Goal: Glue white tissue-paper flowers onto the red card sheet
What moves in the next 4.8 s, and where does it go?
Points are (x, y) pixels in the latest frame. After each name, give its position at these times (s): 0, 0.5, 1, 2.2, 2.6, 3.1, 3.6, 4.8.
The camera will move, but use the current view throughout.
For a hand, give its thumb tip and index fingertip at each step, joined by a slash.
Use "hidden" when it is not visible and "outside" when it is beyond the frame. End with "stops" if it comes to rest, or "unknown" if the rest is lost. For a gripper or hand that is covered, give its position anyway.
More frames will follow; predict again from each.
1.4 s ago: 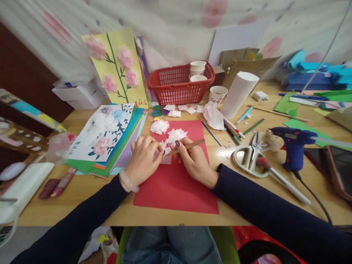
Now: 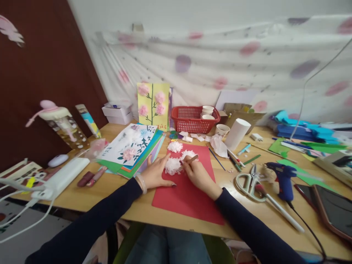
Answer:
flat wooden craft stick: (188, 162) (190, 160) (192, 162) (192, 159) (196, 159) (206, 156) (204, 158) (204, 158)
left hand: (175, 185)/(172, 154) (174, 184)/(172, 154) (174, 184)/(172, 155) (174, 183)/(171, 154) (174, 184)/(172, 154) (110, 140)/(114, 139) (115, 144)/(116, 138) (120, 144)/(115, 134)
right hand: (182, 162)/(185, 168) (190, 154)/(189, 163) (185, 158)/(187, 167) (183, 159)/(185, 167) (186, 156)/(188, 164) (199, 151)/(201, 158) (198, 152)/(199, 158) (196, 154)/(197, 160)

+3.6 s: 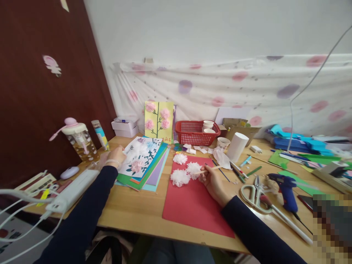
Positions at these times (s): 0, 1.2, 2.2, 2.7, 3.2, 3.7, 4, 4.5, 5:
flat wooden craft stick: (209, 169) (209, 169) (209, 169) (209, 169) (208, 167) (173, 148) (166, 150) (189, 163) (204, 168)
small white tissue-paper square: hidden hidden hidden hidden hidden (156, 147) (158, 149) (163, 156) (183, 189)
right hand: (203, 164)/(205, 169) (202, 166)/(203, 171) (201, 165)/(202, 172) (202, 165)/(201, 172) (206, 161)/(201, 168) (163, 148)/(173, 151) (156, 148)/(168, 151) (179, 166)/(190, 165) (206, 161)/(195, 171)

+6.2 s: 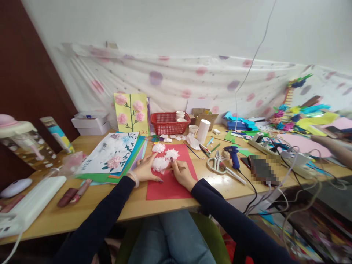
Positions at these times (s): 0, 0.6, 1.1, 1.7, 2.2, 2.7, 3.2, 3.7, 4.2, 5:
flat wooden craft stick: (178, 168) (169, 162) (174, 155) (180, 146) (188, 143) (186, 148) (182, 149) (182, 150) (181, 151) (179, 151)
left hand: (161, 182)/(158, 154) (161, 182)/(158, 154) (160, 181)/(157, 154) (162, 174)/(158, 150) (117, 143)/(122, 138) (119, 144)/(121, 136) (118, 143)/(121, 134) (116, 139)/(116, 131) (119, 142)/(118, 140) (128, 137)/(123, 137)
right hand: (171, 159)/(168, 170) (163, 156)/(161, 166) (158, 149)/(160, 161) (176, 138)/(174, 151) (185, 141)/(182, 141) (182, 147)/(182, 145) (182, 148)/(182, 146) (181, 149)/(182, 147) (180, 150)/(181, 149) (180, 145)/(178, 152)

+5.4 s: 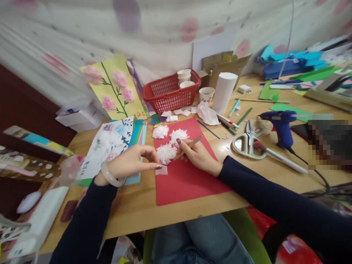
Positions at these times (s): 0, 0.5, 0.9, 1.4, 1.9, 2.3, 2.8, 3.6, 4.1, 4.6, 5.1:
flat wooden craft stick: (188, 148) (194, 143) (188, 152) (185, 154) (194, 142) (194, 141) (193, 142) (192, 143) (187, 148) (194, 147) (187, 152)
small white tissue-paper square: (161, 170) (172, 162) (170, 157) hidden hidden hidden hidden hidden hidden hidden hidden
small white tissue-paper square: hidden hidden hidden hidden hidden hidden (106, 137) (121, 150) (173, 177) (172, 163) hidden
left hand: (162, 166)/(157, 167) (172, 160)/(167, 161) (165, 157)/(165, 147) (169, 178)/(162, 142) (164, 171)/(159, 143) (112, 139)/(108, 135) (105, 136)/(105, 133) (120, 147)/(117, 147) (169, 175)/(167, 179) (165, 160)/(166, 164) (167, 174)/(158, 148)
right hand: (177, 140)/(180, 155) (184, 134)/(183, 149) (178, 146)/(181, 158) (173, 149)/(180, 159) (184, 132)/(185, 147) (183, 133)/(184, 148) (181, 134)/(183, 149) (182, 135)/(183, 150) (177, 141)/(179, 154) (184, 136)/(183, 153) (174, 148)/(181, 157)

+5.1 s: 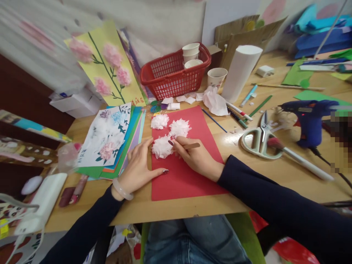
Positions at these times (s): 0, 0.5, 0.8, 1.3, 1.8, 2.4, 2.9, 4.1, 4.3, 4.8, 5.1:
flat wooden craft stick: (186, 147) (192, 140) (196, 139) (196, 136) (194, 140) (191, 139) (188, 147) (190, 144) (189, 147) (184, 150) (189, 157)
small white tissue-paper square: hidden hidden hidden hidden (118, 141) (174, 164) (170, 153) (170, 156) (170, 156) hidden hidden
left hand: (164, 168)/(155, 140) (165, 169)/(155, 139) (150, 153)/(145, 137) (115, 134)/(113, 137) (119, 144)/(118, 136) (172, 159)/(173, 144) (165, 149)/(163, 137) (165, 166)/(156, 137) stops
right hand: (172, 141)/(180, 152) (179, 128)/(181, 145) (183, 126)/(183, 144) (184, 125)/(184, 142) (181, 128)/(183, 146) (179, 128)/(180, 144) (174, 141)/(180, 154) (177, 134)/(179, 151) (174, 138)/(179, 153) (170, 144)/(179, 154) (172, 155)/(179, 161)

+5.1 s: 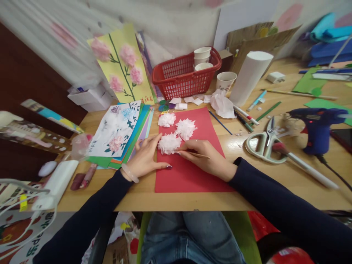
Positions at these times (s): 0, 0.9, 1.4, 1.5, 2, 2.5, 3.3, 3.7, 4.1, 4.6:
flat wooden craft stick: (194, 154) (197, 147) (197, 149) (197, 145) (198, 143) (199, 144) (196, 155) (191, 161) (196, 157) (193, 157)
small white tissue-paper square: hidden hidden hidden hidden (124, 136) (167, 174) (172, 152) hidden hidden hidden
left hand: (170, 164)/(165, 134) (172, 158)/(172, 149) (108, 129)/(110, 127) (110, 132)/(112, 128) (124, 132)/(123, 125) (161, 163)/(163, 147) (169, 161)/(165, 136) (171, 168)/(163, 134) stops
right hand: (178, 151)/(184, 158) (188, 133)/(184, 149) (186, 136)/(186, 154) (187, 133)/(186, 151) (189, 131)/(187, 146) (189, 130)/(187, 146) (183, 147)/(191, 157) (177, 152)/(184, 162) (182, 146)/(188, 159) (180, 148)/(190, 160)

